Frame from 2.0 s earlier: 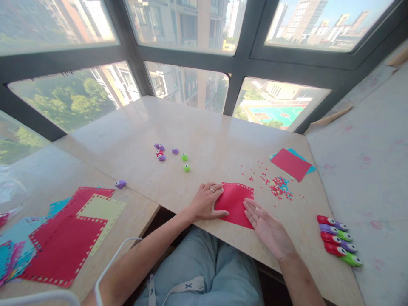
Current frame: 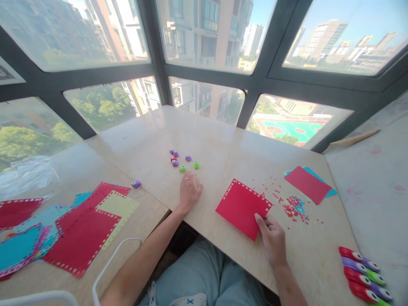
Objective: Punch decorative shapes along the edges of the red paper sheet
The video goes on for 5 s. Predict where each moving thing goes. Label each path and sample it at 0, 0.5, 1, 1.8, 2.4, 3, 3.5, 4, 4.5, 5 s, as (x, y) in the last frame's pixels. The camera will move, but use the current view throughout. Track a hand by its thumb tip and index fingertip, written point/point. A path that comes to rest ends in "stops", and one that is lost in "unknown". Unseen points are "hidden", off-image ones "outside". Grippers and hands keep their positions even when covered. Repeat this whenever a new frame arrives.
red paper sheet with punched edges: (244, 208) (244, 210) (244, 212) (243, 212) (248, 205) (257, 199) stops
small purple craft punch: (188, 158) (188, 158) (189, 162) (191, 169) (218, 190) (233, 196) stops
left hand: (200, 183)/(197, 176) (188, 169)/(189, 159) (191, 163)/(192, 156) (192, 170)/(190, 166) (217, 193)/(221, 188) (229, 198)/(236, 193) stops
right hand: (256, 215)/(254, 217) (257, 216)/(256, 220) (257, 217)/(257, 223) (258, 216)/(256, 217) (262, 206)/(264, 213) (271, 202)/(270, 206) (271, 203)/(268, 205) (270, 202)/(266, 204) (270, 202)/(266, 203) (270, 201)/(266, 201)

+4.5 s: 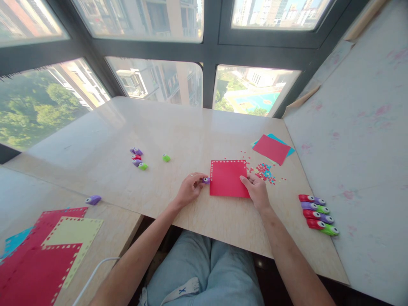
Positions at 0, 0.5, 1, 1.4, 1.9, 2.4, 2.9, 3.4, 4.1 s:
left hand: (203, 184)/(208, 178) (204, 184)/(208, 179) (203, 184)/(208, 178) (204, 183)/(208, 178) (205, 185)/(209, 179) (207, 187)/(210, 181) (201, 174)/(199, 181) (204, 173)/(200, 181) (206, 178)/(201, 185)

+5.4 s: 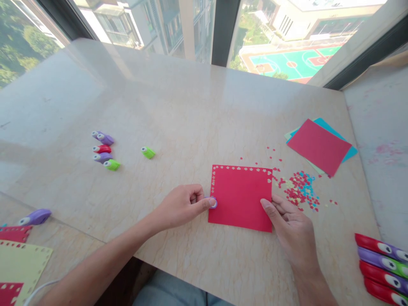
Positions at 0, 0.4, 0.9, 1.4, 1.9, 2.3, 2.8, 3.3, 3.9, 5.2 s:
red paper sheet with punched edges: (241, 197) (240, 198) (240, 196) (239, 196) (239, 194) (238, 193) (238, 194) (239, 195) (238, 195) (233, 208)
small purple craft punch: (212, 202) (210, 203) (211, 203) (211, 203) (210, 204) (210, 206) (210, 205) (210, 206) (209, 205) (182, 180)
left hand: (216, 202)/(196, 207) (213, 194)/(197, 203) (216, 202)/(199, 206) (215, 200)/(200, 204) (215, 201)/(199, 205) (217, 206)/(201, 206) (217, 206)/(201, 204) (218, 208)/(200, 205) (216, 209)/(202, 204) (188, 189)/(183, 182)
right hand: (263, 202)/(263, 194) (262, 201)/(261, 193) (261, 201)/(260, 193) (261, 201)/(259, 190) (261, 201)/(258, 188) (261, 202)/(258, 189) (261, 202)/(257, 191) (262, 202)/(259, 188) (262, 202)/(258, 188) (259, 212)/(255, 195)

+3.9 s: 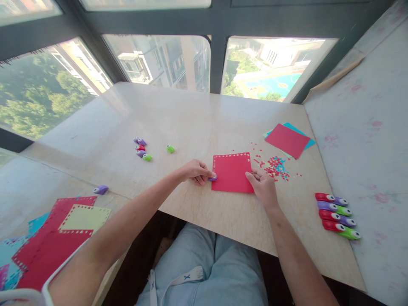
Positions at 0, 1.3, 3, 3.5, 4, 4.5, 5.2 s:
red paper sheet with punched edges: (232, 173) (229, 180) hidden hidden hidden (240, 177) (240, 179)
small purple craft punch: (212, 178) (194, 159) (309, 192) (312, 192) stops
left hand: (216, 176)/(208, 177) (199, 162)/(195, 162) (310, 197)/(302, 192) (315, 196)/(311, 187) (252, 181)/(255, 179) (143, 172)/(135, 165) (153, 163)/(148, 158)

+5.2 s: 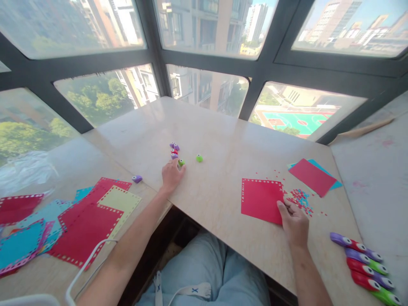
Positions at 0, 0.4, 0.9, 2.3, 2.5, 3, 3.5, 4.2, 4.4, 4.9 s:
small green craft punch: (180, 163) (201, 177) (234, 189) (240, 193) (240, 193) (240, 194) stops
left hand: (184, 166)/(180, 161) (206, 179)/(198, 177) (240, 197)/(230, 188) (237, 196)/(242, 191) (238, 196)/(242, 191) (239, 197)/(244, 192) (240, 198)/(243, 191) (239, 196)/(242, 191) (240, 196)/(243, 191) (242, 199)/(242, 190)
right hand: (279, 202)/(279, 200) (279, 202)/(278, 200) (283, 201)/(280, 199) (282, 199)/(279, 197) (282, 198)/(278, 198) (281, 197)/(278, 195) (277, 200)/(275, 193) (275, 202)/(272, 196) (274, 201)/(271, 196) (271, 200)/(268, 198)

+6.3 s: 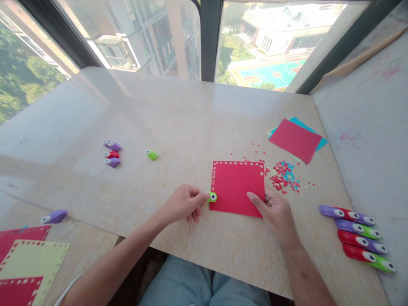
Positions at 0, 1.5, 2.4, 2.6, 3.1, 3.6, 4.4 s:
red paper sheet with punched edges: (238, 188) (238, 187) (238, 188) (237, 188) (239, 188) (245, 187) (261, 192)
small green craft punch: (212, 197) (212, 198) (212, 200) (211, 200) (214, 199) (212, 202) (197, 190)
left hand: (213, 196)/(202, 208) (218, 197)/(202, 198) (216, 197)/(200, 198) (217, 197)/(199, 198) (219, 197)/(200, 198) (216, 196)/(200, 199) (204, 190)/(199, 197)
right hand: (249, 193)/(247, 189) (250, 193)/(247, 188) (250, 194)/(248, 189) (250, 195)/(248, 190) (252, 195)/(249, 190) (258, 194)/(255, 188) (279, 203)/(276, 192)

